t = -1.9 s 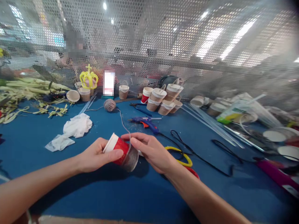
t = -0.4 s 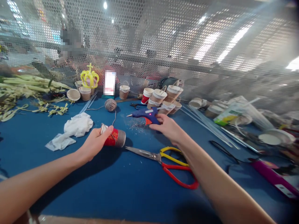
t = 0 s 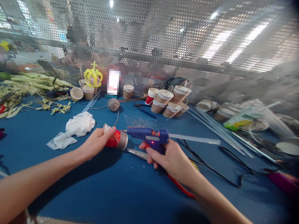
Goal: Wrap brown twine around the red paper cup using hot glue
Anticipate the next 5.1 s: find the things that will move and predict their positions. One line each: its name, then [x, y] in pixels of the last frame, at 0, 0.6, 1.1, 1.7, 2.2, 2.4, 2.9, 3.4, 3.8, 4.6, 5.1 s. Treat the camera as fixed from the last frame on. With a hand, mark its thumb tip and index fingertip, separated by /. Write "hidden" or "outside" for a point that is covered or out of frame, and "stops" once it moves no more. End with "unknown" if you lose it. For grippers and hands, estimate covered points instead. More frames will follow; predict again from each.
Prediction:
blue hot glue gun: [151, 137] [149, 146] [149, 149] [147, 150] [150, 144] [150, 143] [149, 138] [151, 144] [150, 149] [151, 144] [149, 137]
left hand: [117, 127]/[117, 141] [119, 127]/[122, 140] [118, 126]/[120, 140] [117, 126]/[118, 141] [118, 131]/[122, 142] [117, 130]/[120, 143] [117, 132]/[119, 143] [117, 130]/[121, 141] [117, 129]/[120, 142] [118, 132]/[121, 144] [118, 135]/[110, 149]
right hand: [144, 147]/[142, 145] [143, 149]/[142, 152] [142, 153]/[142, 154] [142, 155]/[140, 155] [145, 148]/[144, 152] [144, 147]/[146, 155] [141, 144]/[150, 155] [144, 149]/[143, 153] [144, 151]/[145, 158] [146, 149]/[147, 154] [141, 144]/[151, 155]

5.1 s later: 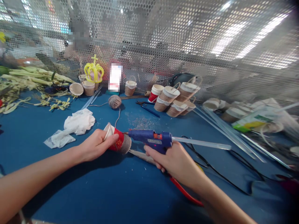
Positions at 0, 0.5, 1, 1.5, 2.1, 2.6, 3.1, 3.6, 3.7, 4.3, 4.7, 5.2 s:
red paper cup partly wrapped in twine: [118, 140] [118, 140] [117, 138] [117, 138] [114, 133] [116, 136] [118, 140] [126, 163] [127, 170] [126, 166] [125, 158] [125, 159]
blue hot glue gun: [152, 139] [155, 142] [155, 149] [151, 154] [163, 122] [152, 117] [150, 119] [159, 123] stops
brown twine strand: [119, 118] [119, 118] [119, 118] [119, 118] [119, 118] [119, 118] [119, 118] [115, 127] [116, 130] [132, 139] [142, 139] [143, 139]
left hand: [118, 135]/[110, 149] [118, 134]/[113, 149] [119, 131]/[125, 141] [118, 130]/[119, 143] [112, 122]/[112, 133] [116, 126]/[115, 138] [118, 131]/[115, 144] [127, 158]/[111, 169] [127, 162]/[111, 174] [129, 150]/[121, 165] [128, 148]/[125, 156] [130, 149]/[126, 159]
right hand: [143, 146]/[155, 158] [145, 148]/[158, 163] [147, 155]/[155, 168] [145, 159]/[148, 165] [158, 128]/[160, 133] [151, 119]/[151, 123] [149, 116]/[151, 120] [117, 132]/[112, 141] [119, 141]/[115, 145] [133, 131]/[136, 135] [146, 126]/[151, 121] [148, 124]/[151, 120]

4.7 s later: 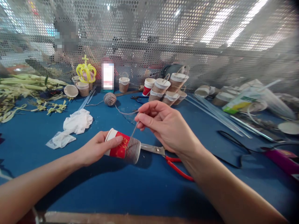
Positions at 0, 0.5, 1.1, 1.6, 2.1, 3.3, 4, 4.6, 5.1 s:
red paper cup partly wrapped in twine: [123, 147] [123, 148] [125, 150] [125, 151] [124, 151] [121, 145] [113, 132] [112, 131] [117, 138]
brown twine strand: [135, 128] [137, 128] [135, 128] [133, 132] [127, 130] [123, 123] [118, 115] stops
left hand: [125, 138]/[123, 146] [126, 139]/[124, 148] [126, 146]/[126, 154] [124, 151]/[117, 163] [122, 152]/[112, 165] [118, 145]/[114, 157] [116, 126]/[118, 128] [116, 127]/[113, 130] [121, 138]/[117, 144]
right hand: [137, 115]/[141, 111] [140, 114]/[142, 110] [135, 117]/[137, 114] [131, 124]/[133, 121] [128, 128]/[129, 126] [124, 131]/[123, 130] [122, 141]/[122, 125] [141, 120]/[133, 106] [127, 127]/[116, 130]

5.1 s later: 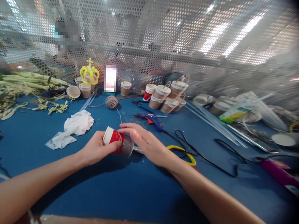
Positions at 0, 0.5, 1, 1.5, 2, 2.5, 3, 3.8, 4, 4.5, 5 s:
red paper cup partly wrapped in twine: [118, 141] [117, 140] [114, 137] stops
blue hot glue gun: [151, 119] [151, 119] [151, 115] [154, 134] [147, 141] [146, 146] [147, 148] [148, 145] [146, 150] [149, 141] [150, 138]
left hand: [123, 141]/[118, 147] [120, 131]/[118, 141] [118, 129]/[115, 138] [117, 129]/[115, 138] [117, 129]/[117, 138] [116, 128]/[116, 136] [116, 127]/[116, 137] [117, 130]/[116, 139] [116, 128]/[112, 139] [118, 129]/[117, 140] [119, 130]/[116, 141]
right hand: [130, 131]/[118, 133] [151, 110]/[149, 110] [154, 122]/[154, 118] [145, 144]/[144, 146] [140, 147]/[144, 152] [141, 152]/[141, 153] [142, 151]/[142, 153] [143, 151]/[147, 155] [143, 154]/[145, 158] [144, 149]/[143, 149] [143, 146]/[153, 155]

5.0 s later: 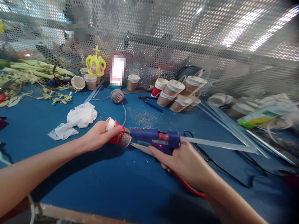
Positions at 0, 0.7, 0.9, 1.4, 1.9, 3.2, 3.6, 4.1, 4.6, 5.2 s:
blue hot glue gun: [158, 138] [157, 133] [158, 134] [159, 134] [158, 133] [158, 141] [154, 147] [157, 142] [151, 150] [156, 134]
left hand: [123, 126]/[119, 138] [123, 131]/[114, 141] [122, 132]/[114, 141] [123, 133]/[115, 142] [122, 132]/[115, 142] [122, 129]/[122, 139] [122, 128]/[120, 138] [122, 127]/[121, 138] [122, 125]/[116, 136] [122, 129]/[115, 140]
right hand: [149, 146]/[160, 157] [148, 141]/[155, 155] [149, 142]/[155, 155] [151, 143]/[155, 153] [150, 142]/[156, 155] [149, 149]/[155, 157] [149, 156]/[155, 164] [149, 150]/[153, 158] [148, 154]/[149, 159] [147, 143]/[156, 154]

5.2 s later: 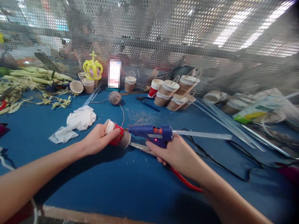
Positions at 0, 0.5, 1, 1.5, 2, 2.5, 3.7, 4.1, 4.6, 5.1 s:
red paper cup partly wrapped in twine: [118, 134] [118, 134] [119, 135] [119, 136] [126, 150] [125, 152] stops
blue hot glue gun: [153, 133] [161, 117] [156, 112] [155, 116] [161, 119] stops
brown twine strand: [123, 115] [123, 115] [123, 115] [123, 115] [125, 128] [140, 133] [138, 133] [137, 133] [133, 132] [127, 128]
left hand: [120, 129]/[114, 140] [121, 131]/[113, 142] [121, 134]/[109, 142] [121, 135]/[110, 144] [127, 159]/[120, 165] [129, 140]/[123, 151] [129, 145]/[126, 155] [127, 149]/[119, 162] [125, 151]/[114, 162] [124, 150]/[117, 162]
right hand: [145, 141]/[154, 152] [153, 126]/[157, 130] [156, 114]/[158, 117] [154, 114]/[157, 116] [125, 127]/[118, 136] [146, 116]/[145, 125] [141, 118]/[142, 126] [137, 122]/[138, 130] [132, 127]/[133, 134] [128, 131]/[131, 140]

